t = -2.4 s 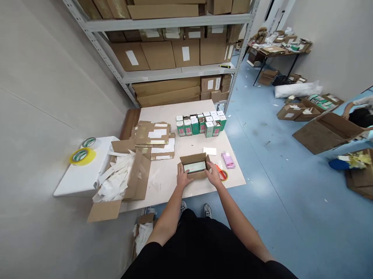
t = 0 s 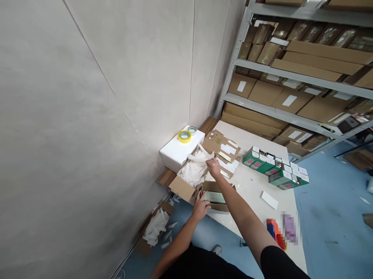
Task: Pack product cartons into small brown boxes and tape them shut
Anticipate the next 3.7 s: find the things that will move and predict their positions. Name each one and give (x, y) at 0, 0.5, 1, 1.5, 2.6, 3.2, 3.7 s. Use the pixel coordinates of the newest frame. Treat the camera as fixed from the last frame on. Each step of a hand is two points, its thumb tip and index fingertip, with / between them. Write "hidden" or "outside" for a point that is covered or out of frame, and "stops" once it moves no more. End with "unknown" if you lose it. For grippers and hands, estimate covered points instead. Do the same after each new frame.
small brown cardboard box: (216, 196) (226, 192) (251, 204) (250, 210) (249, 208) (252, 210) (246, 205)
handful of white packing paper: (202, 158) (228, 174) (252, 204) (256, 210) (256, 210) hidden hidden
left hand: (209, 207)/(210, 207) (219, 203)/(219, 202) (239, 211)/(240, 209) (234, 207)/(225, 195) (236, 213)/(236, 201) (245, 206)/(249, 195) (244, 215)/(244, 202)
right hand: (207, 163)/(204, 163) (234, 178)/(228, 176) (259, 212)/(258, 203) (271, 221)/(273, 212) (261, 227)/(261, 218) (261, 219)/(268, 215) (276, 224)/(279, 218)

